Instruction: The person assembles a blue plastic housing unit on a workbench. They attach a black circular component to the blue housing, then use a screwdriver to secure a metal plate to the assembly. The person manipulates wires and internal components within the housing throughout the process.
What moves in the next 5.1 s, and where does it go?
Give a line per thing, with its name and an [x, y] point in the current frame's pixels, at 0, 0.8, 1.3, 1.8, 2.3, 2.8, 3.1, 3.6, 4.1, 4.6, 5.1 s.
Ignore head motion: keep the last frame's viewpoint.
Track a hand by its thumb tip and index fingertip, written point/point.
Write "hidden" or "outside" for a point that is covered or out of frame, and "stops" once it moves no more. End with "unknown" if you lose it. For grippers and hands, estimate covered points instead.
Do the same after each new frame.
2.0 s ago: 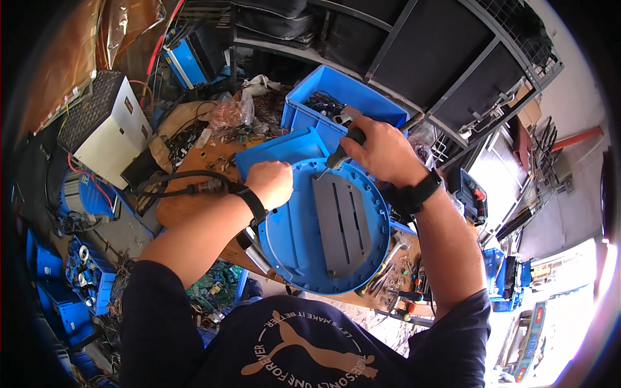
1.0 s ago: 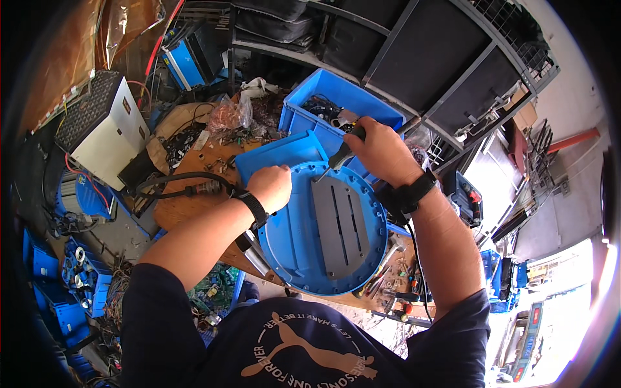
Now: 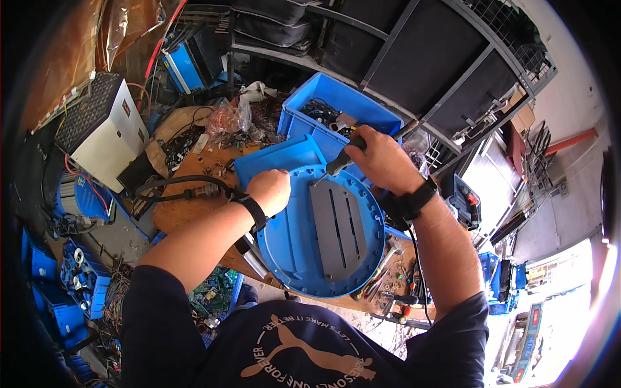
green-handled screwdriver: [341, 161] [337, 162] [333, 162] [335, 159] [326, 159] [330, 160] [330, 160] [330, 162] [327, 161] [332, 161] [409, 214]
right hand: [351, 148]/[358, 141] [348, 153]/[349, 142] [346, 162]/[337, 147] [340, 144]/[347, 137] [324, 142]/[344, 141] [329, 142]/[350, 142] [332, 143]/[350, 143] [332, 146]/[349, 147] [330, 146]/[344, 142] [331, 140]/[349, 142] [401, 246]/[397, 240]

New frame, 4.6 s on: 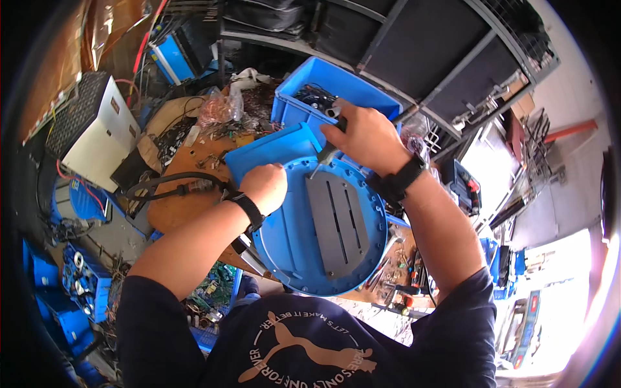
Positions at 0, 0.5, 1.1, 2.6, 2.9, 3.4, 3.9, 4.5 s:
round blue lid with dark metal plate: [320, 227] [305, 223] [294, 218] [360, 120] [351, 110] stops
green-handled screwdriver: [329, 151] [411, 206] [380, 247] [417, 159] [426, 217] [395, 265] [367, 277] [359, 279]
left hand: [276, 182]/[272, 180] [274, 188]/[267, 175] [272, 187]/[263, 173] [204, 294]/[196, 286] [223, 251]/[213, 242] [220, 234]/[209, 223] [210, 227]/[201, 225] [212, 232]/[205, 226]
right hand: [327, 129]/[346, 130] [403, 240]/[399, 232] [362, 258]/[359, 258] [409, 156]/[399, 165] [421, 224]/[413, 230] [391, 279]/[393, 273] [368, 289]/[373, 280] [362, 291]/[367, 281]

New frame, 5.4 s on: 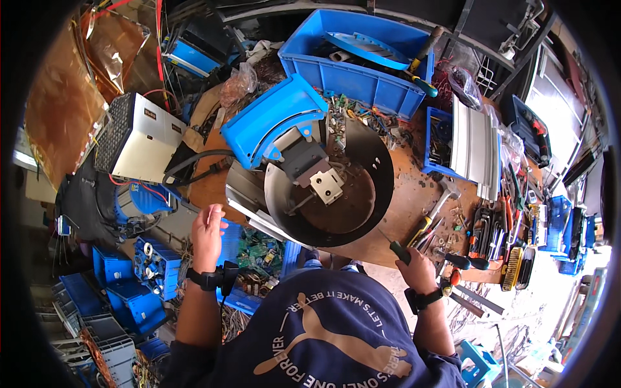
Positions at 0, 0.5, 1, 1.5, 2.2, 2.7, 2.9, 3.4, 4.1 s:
green-handled screwdriver: [397, 249] [398, 252] [397, 257] [427, 265] [404, 282] [406, 287] [404, 289] [404, 287] [398, 283]
left hand: [216, 205]/[221, 209] [221, 215]/[228, 224] [228, 208]/[228, 221] [231, 199]/[234, 204] [211, 174]/[211, 174] [256, 197]/[246, 196] [266, 202]/[257, 201] [276, 200]/[261, 199] [246, 223]/[234, 224]
right hand: [398, 263]/[408, 252] [401, 264]/[412, 253] [401, 270]/[415, 260] [431, 279]/[446, 273] [402, 297]/[417, 286] [404, 303]/[414, 289] [402, 303]/[412, 289] [403, 303]/[412, 288] [401, 297]/[407, 282]

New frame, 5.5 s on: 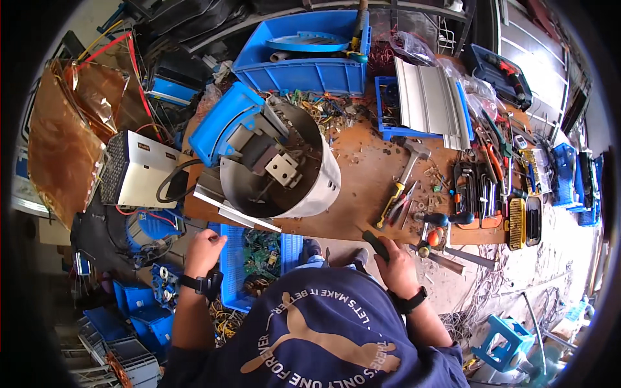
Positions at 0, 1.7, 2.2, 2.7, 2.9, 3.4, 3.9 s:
green-handled screwdriver: [373, 242] [342, 209] [351, 193] stops
left hand: [225, 237]/[217, 238] [219, 229]/[218, 231] [207, 210]/[208, 220] [190, 198]/[195, 201] [193, 197]/[188, 197] [198, 205]/[196, 203] [198, 201]/[199, 203]
right hand: [378, 257]/[384, 239] [365, 223]/[382, 207] [365, 233]/[376, 225] [366, 250]/[373, 243] [367, 254]/[373, 246] [351, 240]/[356, 223] [311, 232]/[310, 204]

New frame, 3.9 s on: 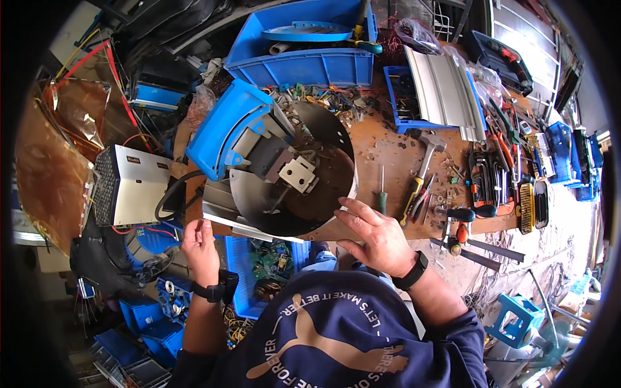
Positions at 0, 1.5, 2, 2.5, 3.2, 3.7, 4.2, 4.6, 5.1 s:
cylindrical metal housing with blue cover: [275, 163] [275, 163] [275, 163] [275, 163] [279, 164] [283, 163] [289, 162] [279, 164] [278, 162]
left hand: [206, 221]/[207, 223] [263, 262]/[256, 255] [270, 266]/[265, 256] [267, 248]/[263, 243] [279, 237]/[279, 233] [282, 238]/[281, 232] [286, 243]/[284, 233] [286, 247]/[279, 235] [284, 254]/[279, 246]
right hand: [345, 246]/[342, 216] [352, 226]/[360, 199] [366, 233]/[376, 207] [340, 234]/[340, 205] [333, 227]/[335, 215] [342, 252]/[346, 244] [357, 241]/[362, 231] [357, 242]/[360, 235] [379, 236]/[375, 210]

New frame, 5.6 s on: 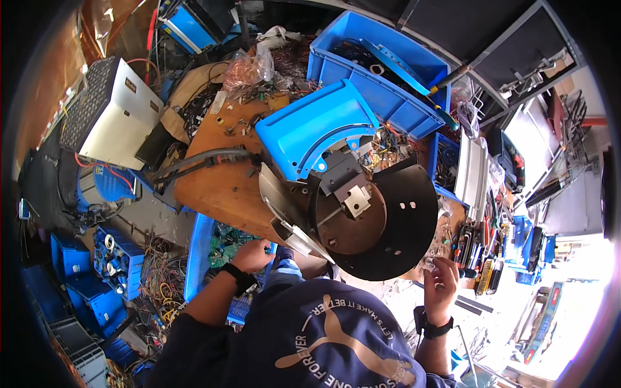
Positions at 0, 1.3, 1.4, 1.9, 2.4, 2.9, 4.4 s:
left hand: [273, 257]/[267, 249] [253, 258]/[246, 247] [256, 260]/[249, 249] [254, 263]/[245, 252] [260, 264]/[252, 254] [255, 273]/[246, 264] [266, 288]/[254, 278]
right hand: [428, 273]/[434, 263] [415, 293]/[419, 285] [410, 292]/[415, 284] [403, 291]/[408, 283] [406, 294]/[411, 287] [400, 290]/[404, 282] [394, 311]/[392, 315]

